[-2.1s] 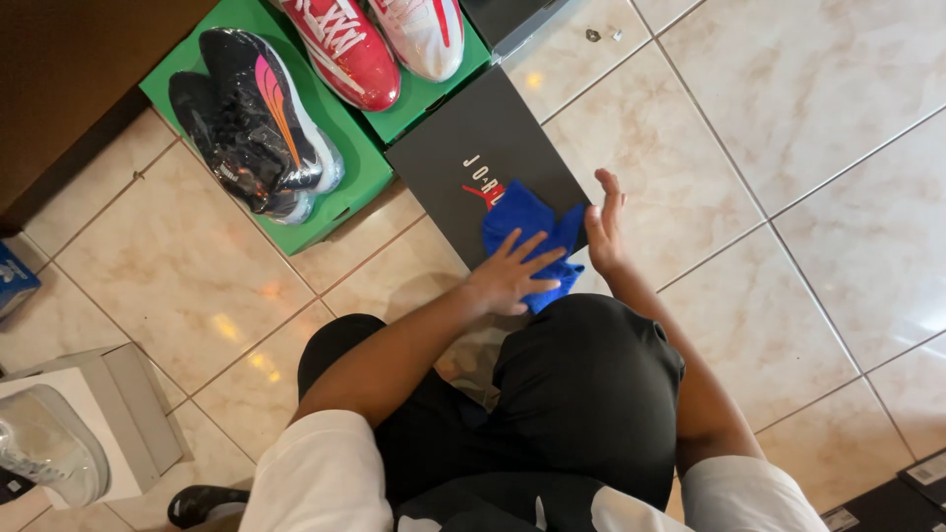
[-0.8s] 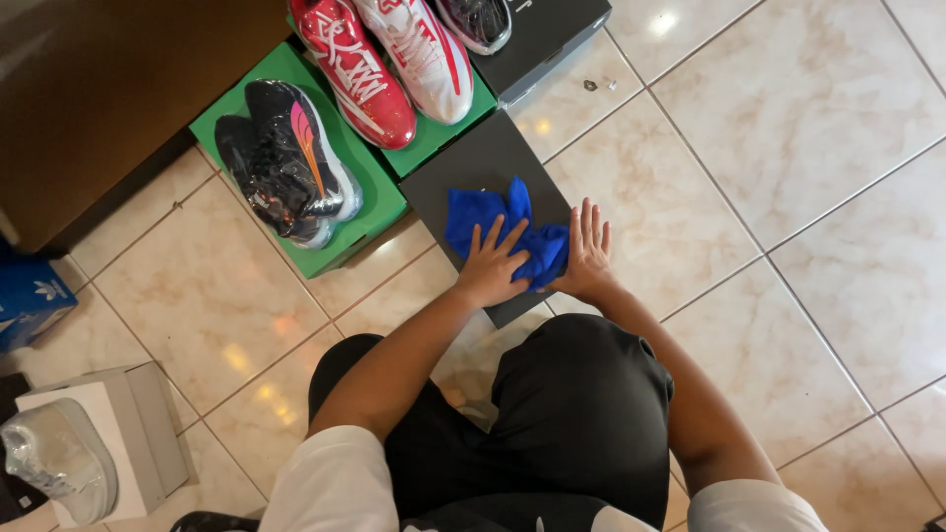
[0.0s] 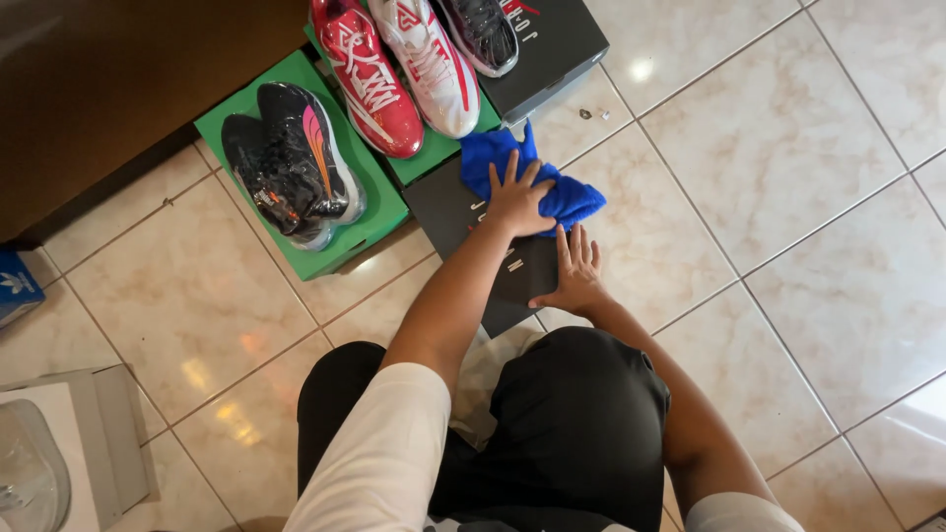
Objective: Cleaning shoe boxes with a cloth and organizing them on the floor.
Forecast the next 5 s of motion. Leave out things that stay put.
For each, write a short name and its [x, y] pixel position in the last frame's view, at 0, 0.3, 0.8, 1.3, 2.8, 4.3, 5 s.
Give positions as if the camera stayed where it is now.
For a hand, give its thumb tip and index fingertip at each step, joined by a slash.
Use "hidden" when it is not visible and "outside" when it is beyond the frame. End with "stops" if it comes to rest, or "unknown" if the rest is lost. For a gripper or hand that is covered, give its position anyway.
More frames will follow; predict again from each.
blue cleaning cloth: [529, 180] [505, 233] [503, 273] [534, 227] [482, 287] [513, 273] [462, 200]
left hand: [551, 222]/[551, 184] [529, 286]/[535, 250] [472, 252]/[479, 215] [470, 260]/[457, 222] [457, 248]/[453, 211] [458, 248]/[452, 214] [441, 243]/[437, 201]
right hand: [529, 309]/[561, 224] [530, 285]/[572, 220] [509, 313]/[501, 285] [521, 263]/[511, 224] [484, 328]/[463, 309] [531, 317]/[510, 303] [467, 243]/[440, 216]

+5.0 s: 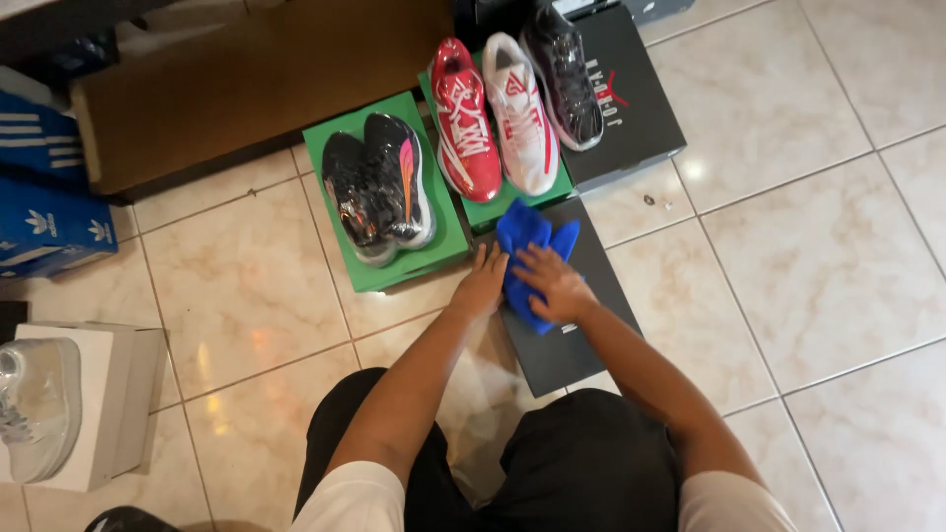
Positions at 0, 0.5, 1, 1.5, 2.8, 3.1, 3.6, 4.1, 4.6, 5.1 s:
blue cleaning cloth: [534, 259] [593, 277] [525, 265] [547, 235] [550, 244] [550, 305] [577, 234] [550, 297] [613, 293] [639, 305]
left hand: [499, 294]/[506, 255] [498, 290]/[507, 263] [502, 278]/[504, 256] [498, 289]/[501, 269] [497, 280]/[506, 256] [497, 280]/[506, 256] [496, 281]/[505, 258] [496, 283]/[505, 259] [502, 287]/[504, 253] [540, 296]/[505, 303]
right hand: [528, 299]/[510, 269] [595, 314]/[574, 290] [517, 303]/[503, 277] [532, 265]/[517, 228] [527, 273]/[520, 242] [542, 349]/[524, 318] [560, 263]/[557, 234] [538, 336]/[527, 309] [614, 298]/[627, 271] [616, 286]/[619, 281]

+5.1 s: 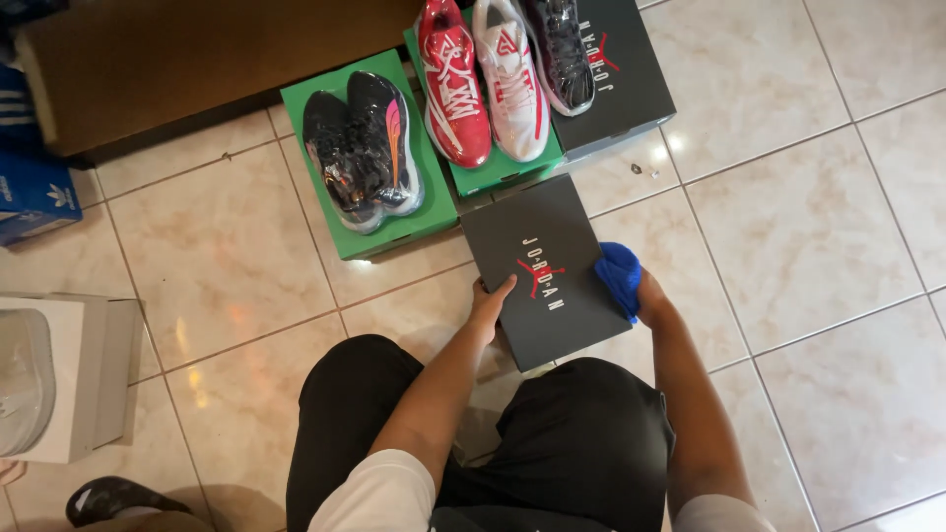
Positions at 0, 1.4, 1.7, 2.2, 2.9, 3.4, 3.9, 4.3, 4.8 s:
blue cleaning cloth: [619, 279] [660, 275] [647, 350] [689, 243] [587, 203] [551, 188] [581, 194] [564, 190] [557, 193]
dark gray Jordan shoe box: [545, 273] [584, 261] [589, 263] [594, 294] [589, 288] [591, 275] [584, 279] [589, 281] [587, 299]
left hand: [522, 271]/[486, 278] [536, 271]/[523, 245] [542, 273]/[528, 242] [543, 299]/[537, 271] [536, 296]/[539, 265] [542, 284]/[531, 258] [538, 286]/[525, 255] [540, 289]/[532, 259] [542, 293]/[525, 254]
right hand: [597, 261]/[601, 255] [628, 250]/[631, 227] [609, 339]/[618, 315] [668, 235]/[668, 209] [579, 174]/[594, 178] [522, 189]/[524, 179] [570, 164]/[585, 174] [551, 163]/[566, 165] [542, 167]/[554, 172]

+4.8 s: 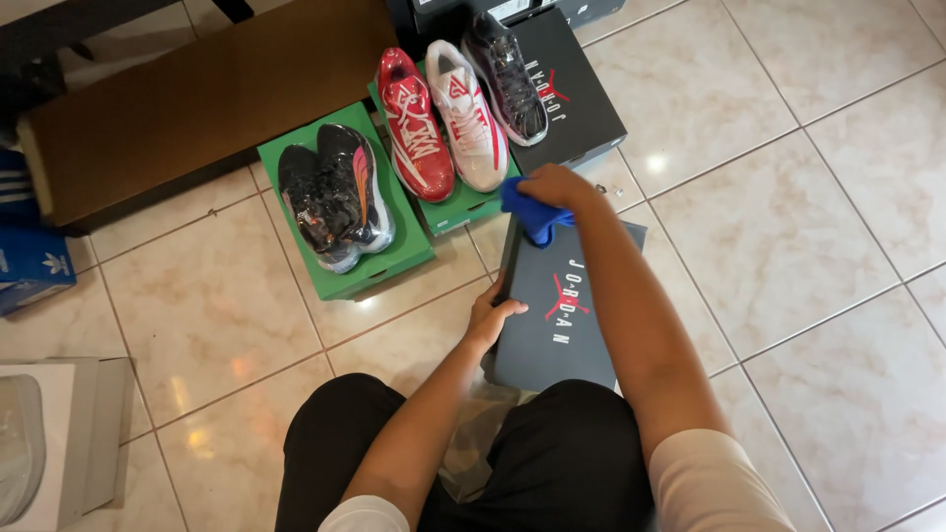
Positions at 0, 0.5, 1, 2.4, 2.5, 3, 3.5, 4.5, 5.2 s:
blue cleaning cloth: [534, 211] [529, 207] [514, 239] [506, 279] [504, 275] [506, 289] [504, 278] [514, 279] [519, 282]
left hand: [530, 306]/[511, 272] [531, 300]/[510, 267] [528, 303]/[513, 288] [518, 290]/[481, 262] [506, 290]/[486, 260] [507, 270]/[495, 268] [508, 268]/[495, 262] [513, 293]/[504, 276] [509, 275]/[507, 268]
right hand: [517, 188]/[529, 193] [524, 182]/[525, 181] [493, 265]/[497, 257] [491, 242]/[493, 218] [515, 242]/[518, 215] [572, 308]/[622, 277] [571, 311]/[621, 280] [528, 321]/[537, 281] [539, 323]/[539, 290]

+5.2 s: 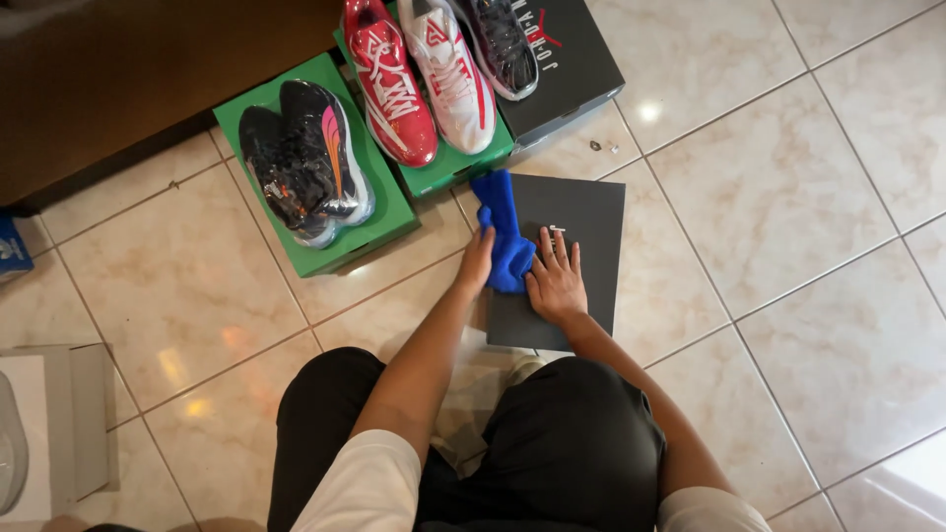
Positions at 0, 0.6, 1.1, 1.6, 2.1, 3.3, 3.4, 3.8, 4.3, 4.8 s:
blue cleaning cloth: [504, 236] [486, 316] [489, 298] [506, 274] [500, 324] [479, 309] [478, 312] [504, 334] [522, 339] [465, 295]
left hand: [494, 230]/[492, 222] [491, 295]/[511, 308] [482, 296]/[487, 298] [496, 254]/[499, 255] [470, 300]/[481, 316] [487, 287]/[492, 281] [511, 289]/[454, 259] [509, 325]/[517, 330] [491, 334]/[507, 337] [463, 287]/[473, 286]
right hand: [526, 278]/[525, 244] [524, 279]/[521, 245] [527, 265]/[534, 229] [527, 266]/[535, 232] [527, 265]/[538, 232] stops

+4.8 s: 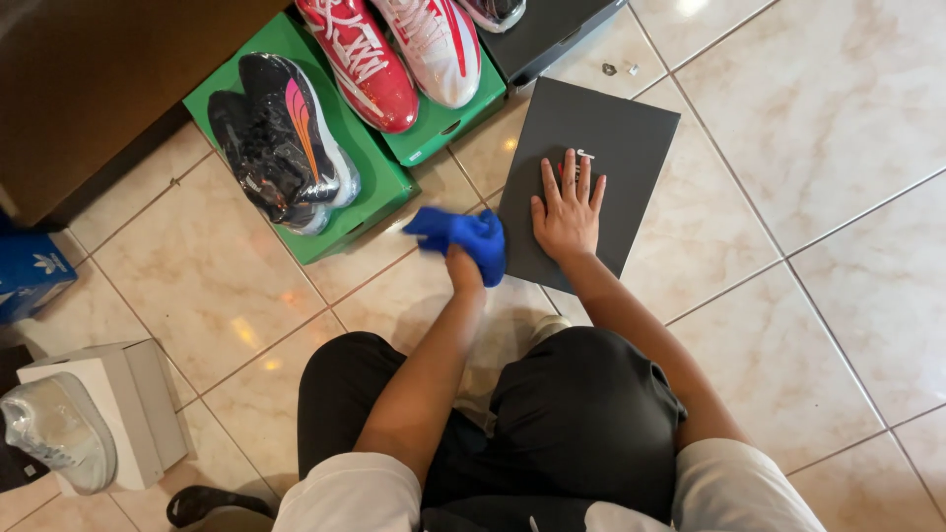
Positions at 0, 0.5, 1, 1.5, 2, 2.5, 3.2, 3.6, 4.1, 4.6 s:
blue cleaning cloth: [466, 239] [493, 230] [498, 225] [563, 249] [556, 224] [522, 191] [554, 196] [554, 205] [617, 162] [549, 161]
dark gray Jordan shoe box: [582, 189] [582, 189] [586, 176] [590, 173] [614, 195] [604, 183] [596, 190] [592, 194] stops
left hand: [463, 231]/[475, 228] [510, 240]/[489, 233] [512, 230]/[490, 215] [550, 227]/[563, 232] [527, 198]/[539, 195] [514, 194]/[518, 188] [586, 225]/[568, 210] [580, 232]/[573, 221] [613, 226]/[620, 181] [567, 211]/[557, 189]
right hand: [533, 199]/[544, 159] [530, 202]/[543, 164] [548, 191]/[558, 157] [633, 160]/[688, 109] [671, 197]/[755, 121] [791, 240]/[856, 168] [795, 270]/[860, 197] [793, 274]/[855, 198] [790, 281]/[850, 204] [794, 279]/[858, 204]

